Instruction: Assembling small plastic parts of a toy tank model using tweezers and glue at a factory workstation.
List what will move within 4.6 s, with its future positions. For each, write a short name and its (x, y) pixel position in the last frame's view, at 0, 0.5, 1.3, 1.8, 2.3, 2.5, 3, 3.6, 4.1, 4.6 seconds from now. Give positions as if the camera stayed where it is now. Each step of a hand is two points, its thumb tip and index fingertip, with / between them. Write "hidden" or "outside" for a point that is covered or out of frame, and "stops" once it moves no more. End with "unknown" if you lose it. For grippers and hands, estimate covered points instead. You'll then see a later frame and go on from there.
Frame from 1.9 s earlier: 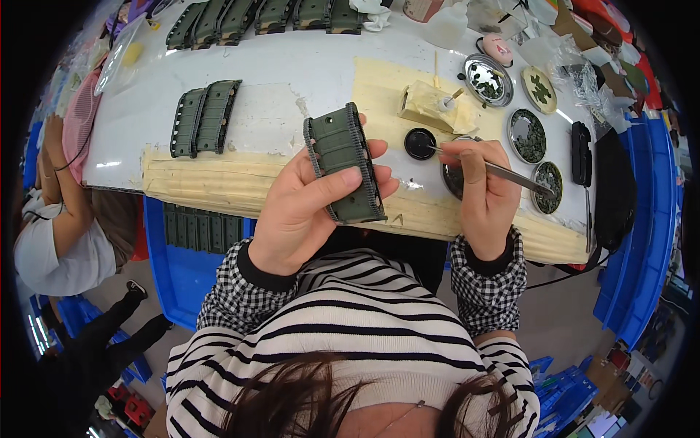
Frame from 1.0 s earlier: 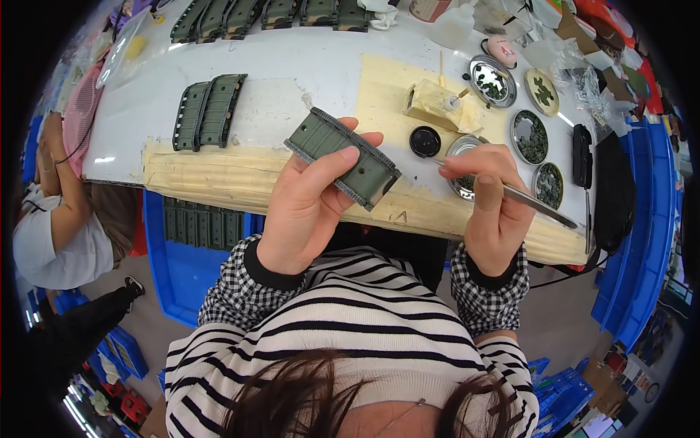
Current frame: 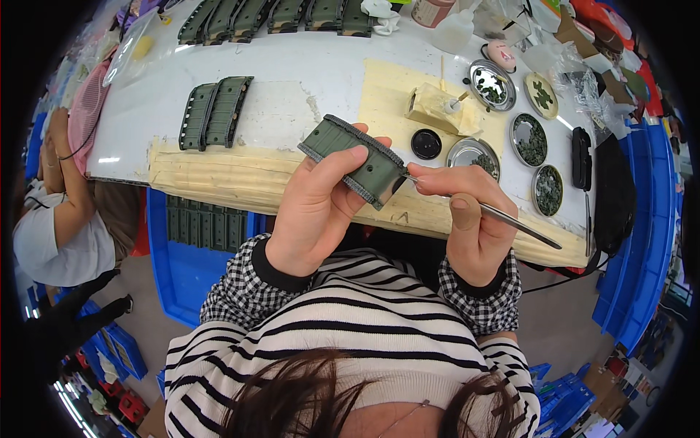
green camouflage toy tank hull: (353, 161) (352, 162) (360, 167) (362, 168) (361, 168) (363, 166) (358, 163) (381, 179) (390, 191) (392, 193)
metal tweezers: (486, 209) (473, 224) (473, 244) (470, 248) (468, 248) (488, 239) (511, 183) (508, 179) (511, 176) (508, 172)
left hand: (358, 149)/(361, 130) (356, 150)/(358, 129) (357, 153)/(365, 129) (356, 156)/(367, 130) (355, 156)/(365, 129) (355, 152)/(363, 127) (369, 165)/(369, 133) (374, 160)/(390, 156) (381, 168)/(389, 180) (383, 168)/(396, 183)
right hand: (441, 194)/(426, 180) (427, 200)/(421, 185) (430, 220)/(427, 196) (431, 220)/(429, 195) (426, 221)/(427, 197) (476, 224)/(456, 193) (487, 168)/(481, 166) (484, 163)/(479, 160) (490, 159)/(483, 154) (481, 158)/(478, 153)

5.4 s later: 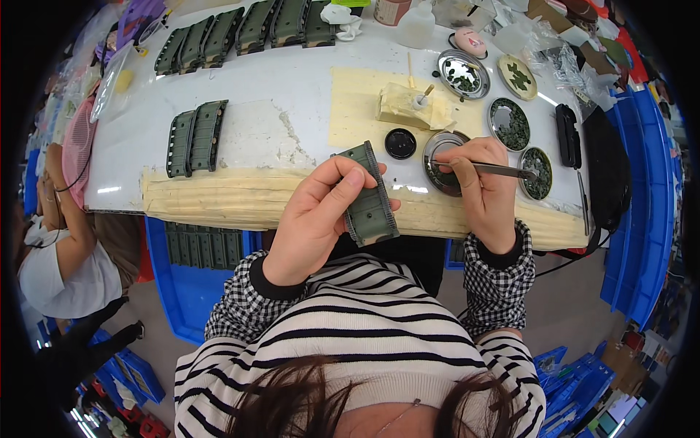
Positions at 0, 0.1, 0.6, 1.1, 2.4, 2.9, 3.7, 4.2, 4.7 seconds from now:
green camouflage toy tank hull: (366, 196) (368, 196) (368, 197) (378, 200) (381, 208) (318, 172) (321, 164) stops
metal tweezers: (483, 168) (481, 169) (478, 169) (479, 199) (456, 212) (461, 159) (467, 221) (451, 221) (449, 217)
left hand: (352, 172)/(365, 185) (353, 173)/(371, 184) (355, 175)/(372, 184) (374, 176)/(387, 186) (358, 168)/(379, 195) (323, 177)/(321, 131) (316, 154)/(326, 133) (323, 156)/(335, 134) (323, 155)/(332, 132)
right hand: (450, 160)/(446, 159) (448, 163)/(446, 159) (454, 158)/(443, 157) (436, 187)/(418, 182) (413, 204)/(395, 188) (428, 144)/(418, 142) (425, 211)/(401, 202) (402, 211)/(384, 200) (396, 207)/(382, 198)

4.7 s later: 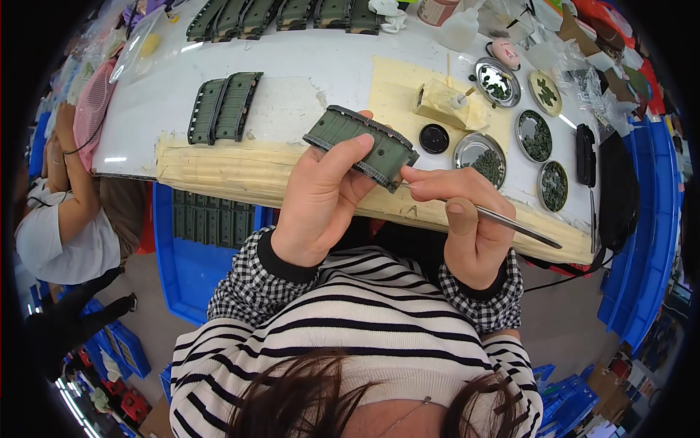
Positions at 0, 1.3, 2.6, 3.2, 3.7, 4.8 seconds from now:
green camouflage toy tank hull: (361, 148) (368, 149) (379, 113) (386, 139) stops
metal tweezers: (483, 212) (488, 226) (518, 250) (499, 238) (468, 258) (513, 259)
left hand: (362, 137)/(369, 118) (363, 136)/(374, 115) (314, 80)/(385, 108) (312, 92)/(380, 105) (319, 92)/(376, 109) (316, 99)/(365, 105)
right hand: (435, 197)/(420, 187) (461, 218)/(433, 190) (506, 233)/(474, 176) (437, 227)/(453, 187) (422, 230)/(428, 193) (419, 237)/(449, 188)

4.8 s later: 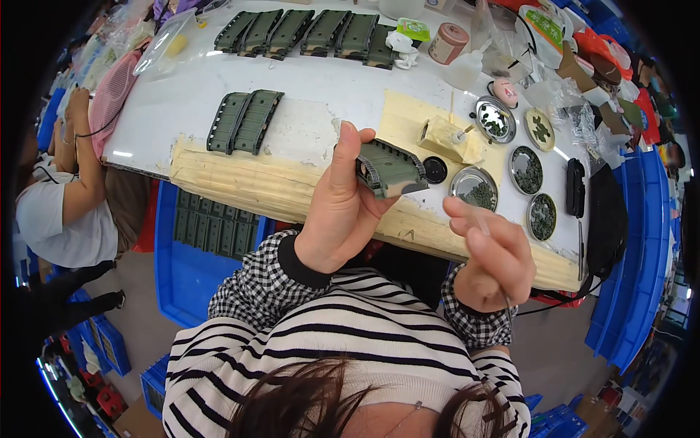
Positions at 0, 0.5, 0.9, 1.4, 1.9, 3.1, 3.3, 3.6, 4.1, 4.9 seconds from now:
green camouflage toy tank hull: (390, 170) (424, 251) (410, 224) (407, 217) (407, 218) (409, 206) (405, 204) (416, 185) (417, 188) (415, 204)
metal tweezers: (498, 274) (498, 250) (550, 190) (528, 165) (533, 170) (557, 172) (546, 187) (438, 264) (450, 263) (452, 242)
left hand: (336, 125)/(375, 134) (391, 258)/(429, 227) (407, 249)/(427, 204) (406, 243)/(424, 189) (407, 242)/(424, 190) (404, 227)/(420, 167) (411, 217)/(424, 213) (417, 200)/(423, 205) (412, 192)/(416, 214) (409, 223)/(409, 155)
right hand: (416, 253)/(444, 211) (438, 276)/(481, 237) (539, 172)/(541, 160) (519, 162)/(523, 157) (520, 166)/(526, 166) (541, 158)/(547, 161) (525, 172)/(529, 166) (444, 221)/(439, 203) (437, 214)/(435, 200) (454, 196)/(456, 178)

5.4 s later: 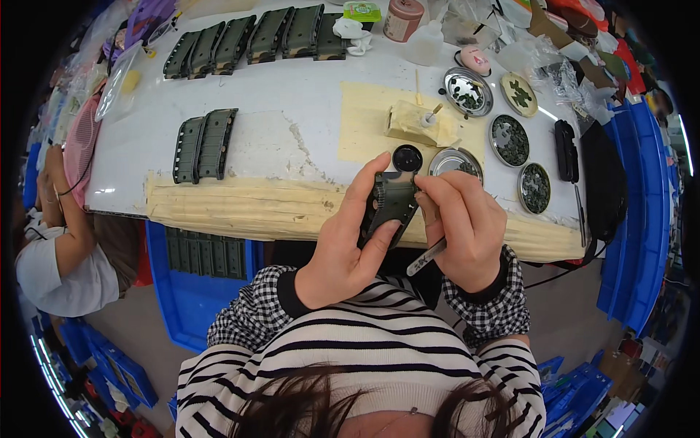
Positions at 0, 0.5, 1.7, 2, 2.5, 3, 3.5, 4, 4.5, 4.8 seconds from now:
metal tweezers: (429, 254) (439, 263) (541, 194) (552, 189) (554, 195) (430, 270) (464, 257) (434, 255) (428, 270) (428, 277)
left hand: (388, 223)/(379, 154) (386, 222)/(377, 154) (386, 222)/(345, 140) unknown
right hand: (421, 195)/(425, 175) (429, 213)/(428, 178) (532, 191)/(534, 184) (538, 182)/(542, 177) (536, 184)/(543, 180) (400, 228)/(406, 214) (415, 216)/(426, 202) (413, 196)/(413, 178) (408, 213)/(401, 186) (404, 213)/(402, 187)

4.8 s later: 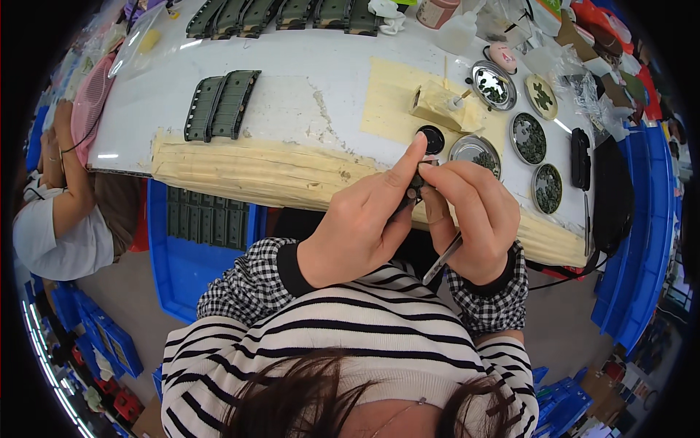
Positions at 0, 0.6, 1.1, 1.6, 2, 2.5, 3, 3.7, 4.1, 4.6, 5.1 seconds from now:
green camouflage toy tank hull: (415, 188) (378, 177) (380, 191) (381, 192) (382, 179) (385, 169) (388, 173) (397, 174) (340, 148) (266, 105) (261, 108)
metal tweezers: (444, 257) (494, 124) (535, 174) (517, 170) (525, 151) (518, 178) (499, 156) (479, 135) (493, 158) (509, 190) hidden
glue needle with wooden handle: (464, 95) (467, 94) (464, 127) (453, 130) (484, 99) (464, 132) (468, 114) (471, 98) (462, 94) stops
left hand: (399, 205)/(420, 132) (380, 143)/(403, 125) (378, 146)/(419, 135) (373, 147)/(418, 144) (364, 131)/(402, 118) (409, 181)/(404, 111) (413, 184)/(401, 110) (374, 178)/(408, 149) (357, 141)/(347, 99) (271, 104)/(242, 79) outside
right hand: (424, 191)/(428, 162) (475, 108)/(475, 89) (496, 123)/(487, 111) (483, 126)/(469, 119) (499, 101)/(497, 100) (477, 128)/(471, 117) unknown

